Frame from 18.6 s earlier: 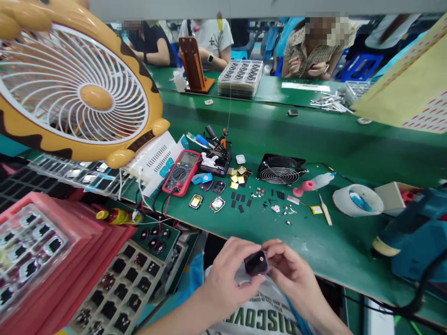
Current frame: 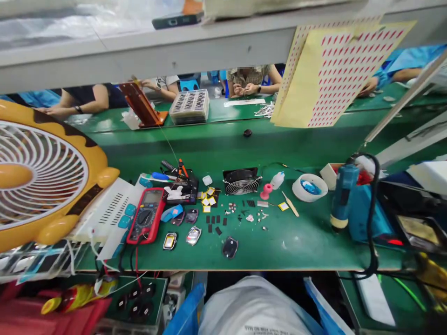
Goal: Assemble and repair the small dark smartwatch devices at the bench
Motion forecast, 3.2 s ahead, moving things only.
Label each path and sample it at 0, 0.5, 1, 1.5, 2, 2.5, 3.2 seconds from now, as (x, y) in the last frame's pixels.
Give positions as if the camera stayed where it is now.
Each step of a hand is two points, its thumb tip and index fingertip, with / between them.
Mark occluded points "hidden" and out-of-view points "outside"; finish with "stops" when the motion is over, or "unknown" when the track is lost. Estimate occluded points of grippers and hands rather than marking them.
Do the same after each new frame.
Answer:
small dark purple smartwatch with yellow-edged battery: (230, 248) (226, 251) (229, 251) (239, 246) (244, 251) (246, 253) (246, 255)

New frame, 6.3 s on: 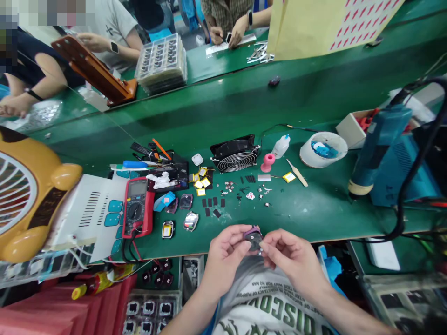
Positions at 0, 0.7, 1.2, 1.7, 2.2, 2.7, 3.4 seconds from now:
small dark purple smartwatch with yellow-edged battery: (253, 241) (252, 240) (255, 243) (257, 249) (254, 243) (251, 241) (245, 232)
left hand: (255, 241)/(252, 230) (253, 235)/(244, 236) (251, 240)/(250, 231) (256, 249)/(255, 238) (250, 238)/(249, 233) (246, 237)/(248, 235) (236, 229)/(246, 224)
right hand: (254, 244)/(261, 252) (252, 246)/(258, 256) (258, 244)/(263, 256) (264, 255)/(264, 273) (253, 249)/(263, 251) (258, 235)/(253, 227) (261, 230)/(248, 221)

